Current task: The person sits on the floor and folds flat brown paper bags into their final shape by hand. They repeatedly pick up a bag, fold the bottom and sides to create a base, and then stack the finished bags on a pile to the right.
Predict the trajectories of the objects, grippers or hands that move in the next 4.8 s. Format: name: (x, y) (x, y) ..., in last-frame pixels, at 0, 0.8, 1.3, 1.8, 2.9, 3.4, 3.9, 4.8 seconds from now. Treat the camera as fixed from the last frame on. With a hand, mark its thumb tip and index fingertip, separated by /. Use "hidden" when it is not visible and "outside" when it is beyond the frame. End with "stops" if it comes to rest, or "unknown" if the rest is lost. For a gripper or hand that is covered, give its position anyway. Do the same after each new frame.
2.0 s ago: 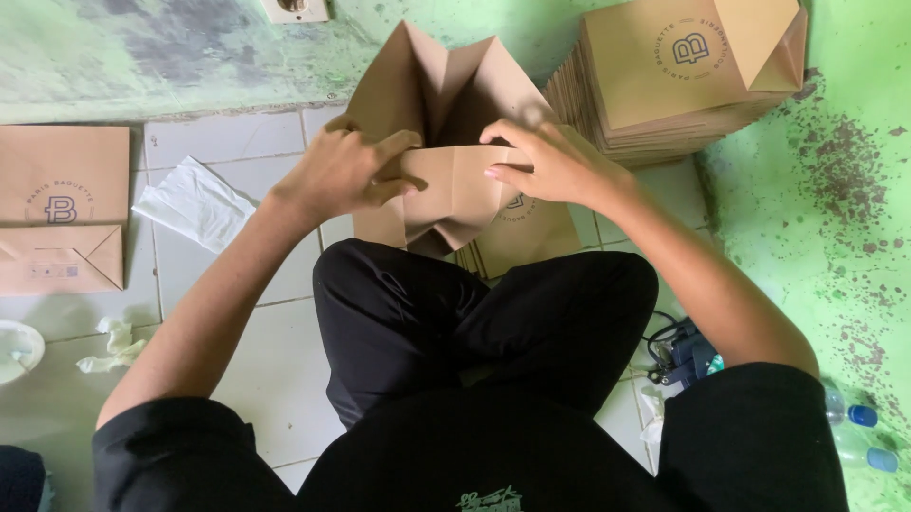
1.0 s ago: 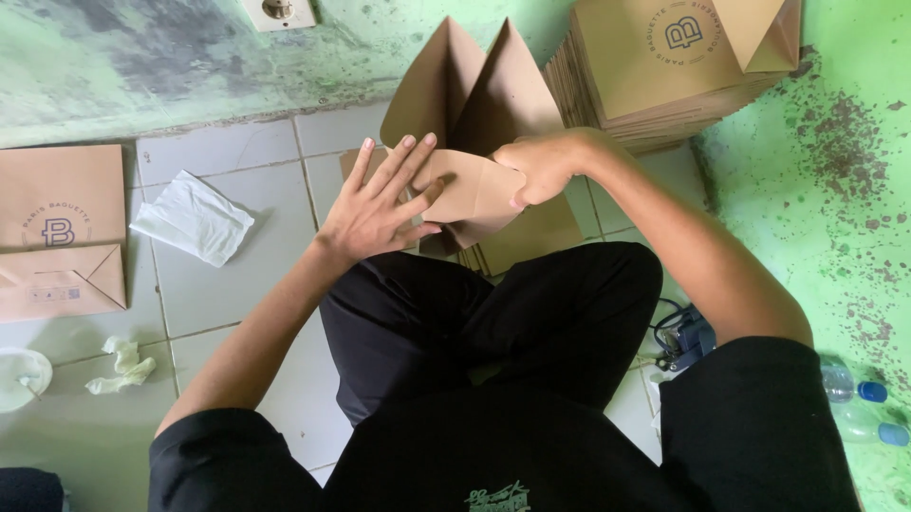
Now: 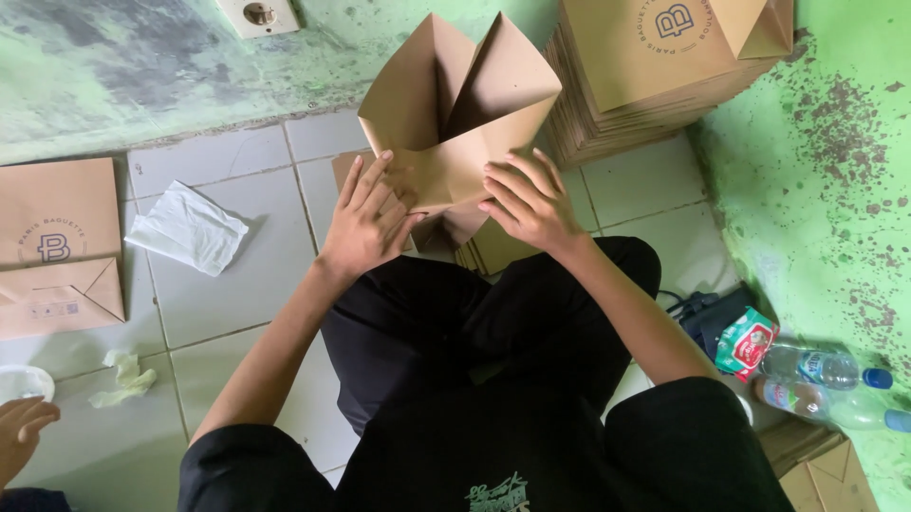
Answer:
brown paper bag: (455, 128) (446, 133) (448, 130) (460, 136) (387, 188) (405, 177) (411, 199) (418, 266)
left hand: (422, 211)/(415, 199) (418, 225)/(408, 234) (430, 229)/(423, 233) (427, 230)/(411, 235) (413, 234)/(407, 238) (400, 257)/(426, 262) (420, 254)/(436, 258) (399, 233)/(386, 210)
right hand: (477, 203)/(483, 181) (484, 216)/(484, 211) (446, 225)/(448, 226) (453, 225)/(459, 225) (451, 238)/(443, 218) (446, 254)/(447, 253) (456, 256)/(457, 263) (493, 295)/(485, 291)

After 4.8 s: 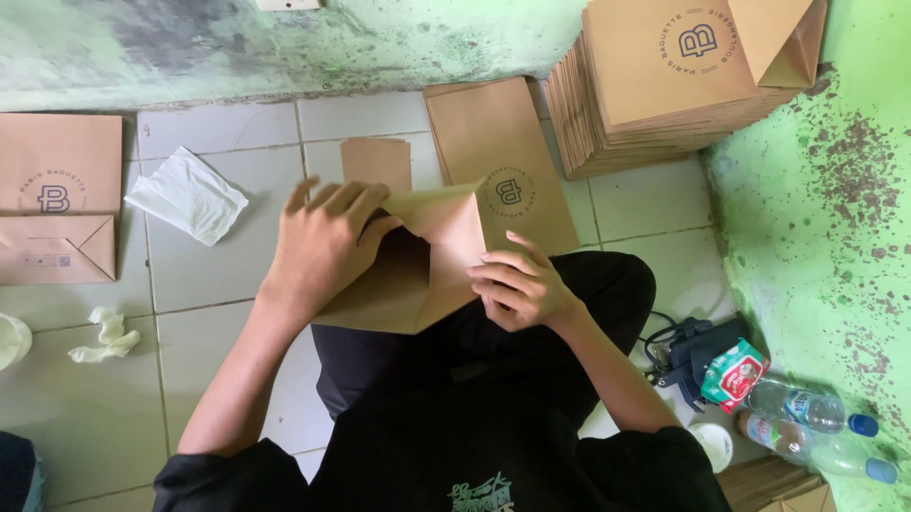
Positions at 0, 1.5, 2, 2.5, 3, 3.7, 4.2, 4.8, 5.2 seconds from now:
brown paper bag: (410, 256) (422, 278) (413, 285) (406, 286) (424, 258) (421, 269) (419, 284) (409, 290) (405, 286)
left hand: (395, 220)/(383, 195) (401, 232)/(421, 229) (418, 232)/(426, 241) (390, 237)/(405, 246) (394, 231)/(409, 237) (391, 235)/(425, 233) (403, 233)/(417, 233) (403, 232)/(420, 246) (382, 228)/(400, 241)
right hand: (482, 293)/(475, 288) (437, 237)/(429, 227) (438, 236)/(433, 234) (434, 258)/(433, 237) (426, 244)/(426, 225) (430, 241)/(426, 226) (436, 240)/(430, 231) (439, 238)/(433, 238) (470, 238)/(465, 234)

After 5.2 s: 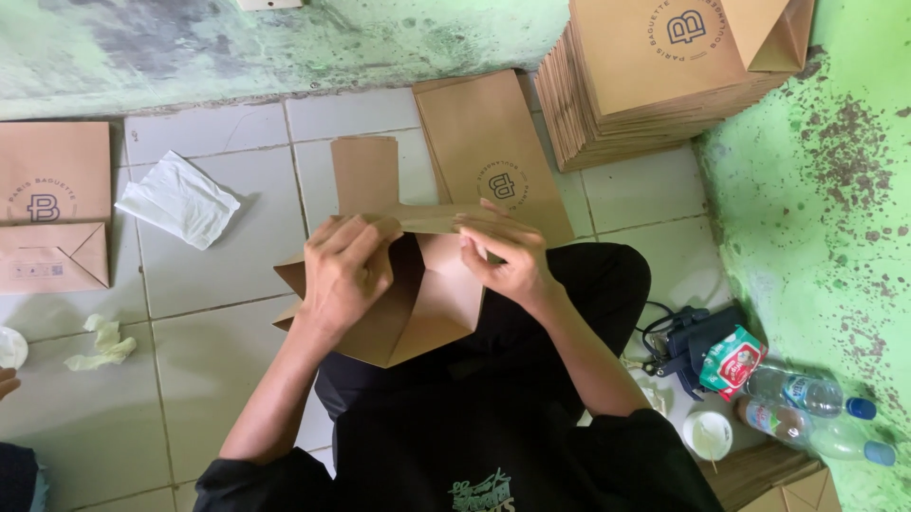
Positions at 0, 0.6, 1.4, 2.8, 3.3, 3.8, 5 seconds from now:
brown paper bag: (399, 284) (437, 253) (466, 146) (447, 176) (446, 171) stops
left hand: (373, 227)/(393, 239) (385, 249)/(383, 233) (435, 213)/(447, 175) (408, 264)/(412, 253) (404, 232)/(399, 244) (416, 196)/(437, 154) (454, 235)/(443, 223)
right hand: (463, 235)/(458, 231) (522, 177)/(510, 176) (485, 211)/(470, 200) (504, 242)/(518, 241) (510, 231)/(525, 234) (493, 194)/(485, 168) (508, 222)/(504, 203)

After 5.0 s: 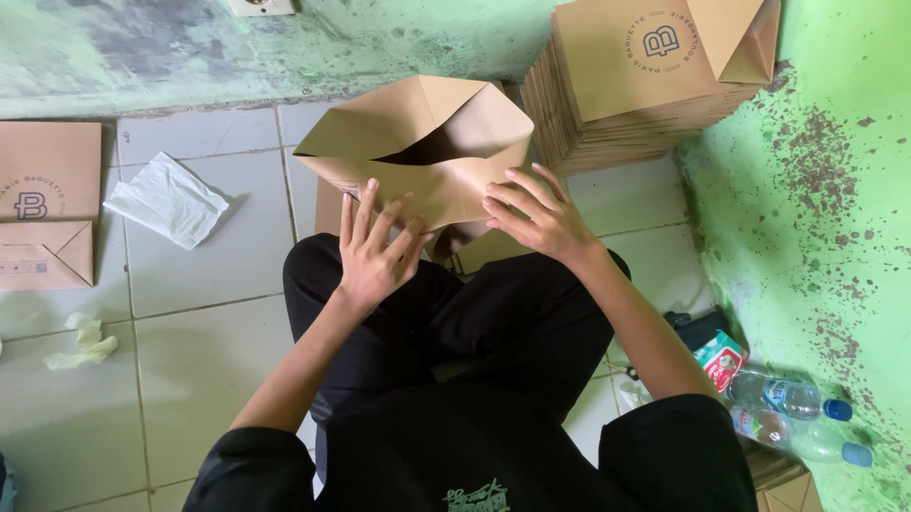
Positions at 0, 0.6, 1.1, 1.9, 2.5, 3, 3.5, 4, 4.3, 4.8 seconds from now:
brown paper bag: (423, 164) (419, 159) (429, 155) (394, 173) (394, 157) (401, 162) (407, 162) (391, 177) (394, 181) (388, 227)
left hand: (432, 231)/(421, 219) (422, 223)/(419, 221) (422, 224)/(422, 228) (414, 248)/(396, 237) (379, 243)/(381, 219) (379, 239)/(381, 232) (399, 246)/(393, 252) (378, 251)/(388, 260) (386, 261)/(388, 273) (401, 260)/(371, 230)
right hand: (486, 219)/(481, 201) (485, 218)/(482, 205) (473, 224)/(470, 216) (497, 191)/(485, 198) (414, 238)/(408, 213) (401, 235)/(399, 224) (408, 250)/(412, 248) (451, 228)/(446, 230) (459, 246)/(461, 239) (460, 264)/(456, 265)

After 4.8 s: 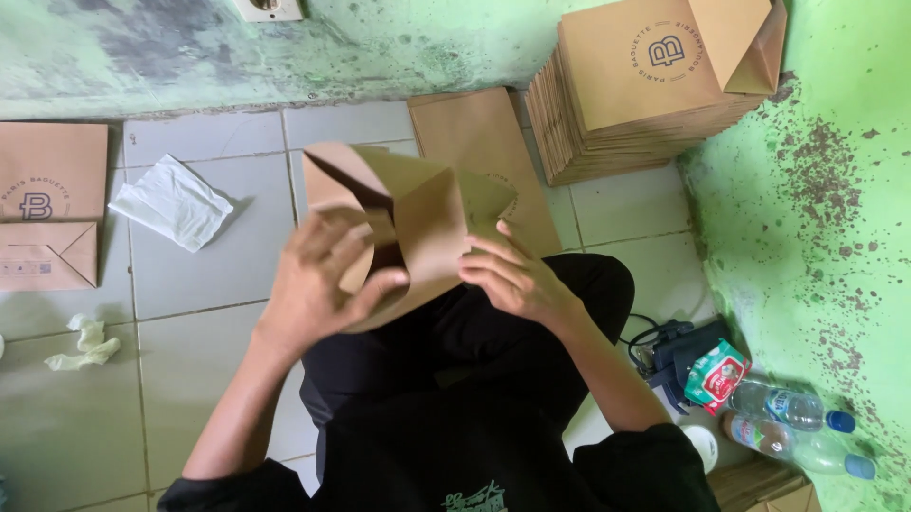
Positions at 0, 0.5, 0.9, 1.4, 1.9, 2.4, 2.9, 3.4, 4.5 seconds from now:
brown paper bag: (399, 235) (413, 283) (418, 299) (417, 304) (413, 298) (470, 160) (504, 159) (479, 222) (461, 229)
left hand: (413, 269)/(383, 238) (415, 227)/(381, 187) (421, 239)/(403, 206) (413, 226)/(416, 234) (388, 212)/(391, 221) (441, 282)/(428, 254) (517, 244)/(481, 193) (503, 265)/(516, 192) (494, 276)/(513, 194)
right hand: (469, 272)/(465, 273) (458, 269)/(450, 258) (427, 235)/(421, 219) (430, 236)/(428, 236) (479, 244)/(474, 246) (571, 181)/(583, 167) (565, 221)/(562, 201) (534, 240)/(544, 224) (545, 248)/(541, 231)

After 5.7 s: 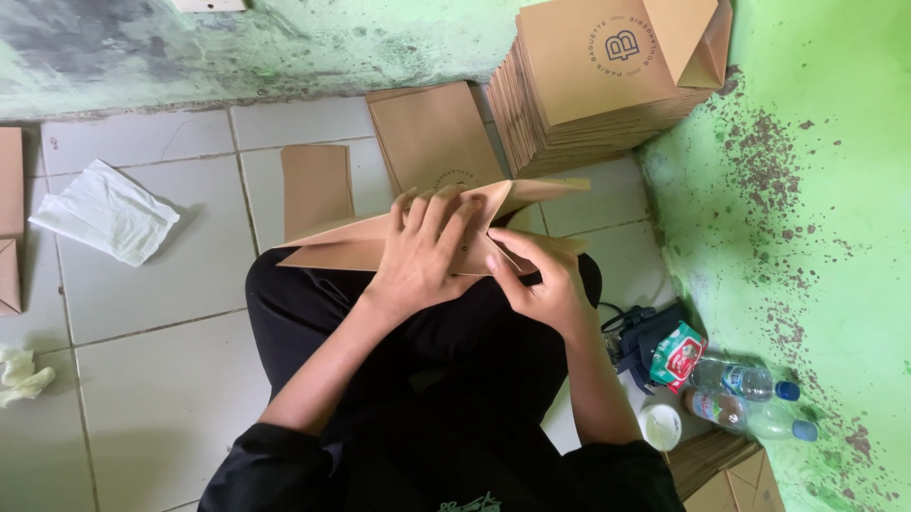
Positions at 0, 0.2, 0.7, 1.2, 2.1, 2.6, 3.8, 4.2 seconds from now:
brown paper bag: (434, 235) (440, 240) (442, 252) (430, 243) (415, 193) (426, 212) (408, 244) (421, 240)
left hand: (483, 267)/(481, 199) (473, 257)/(472, 207) (473, 257)/(466, 246) (465, 232)/(451, 237) (394, 275)/(426, 286) (443, 273)/(433, 218) (477, 289)/(482, 200) (474, 265)/(480, 218)
right hand: (491, 253)/(488, 227) (490, 271)/(509, 226) (500, 251)/(499, 265) (487, 233)/(472, 230) (523, 195)/(512, 182) (499, 241)/(503, 209) (488, 249)/(506, 277) (475, 265)/(498, 211)

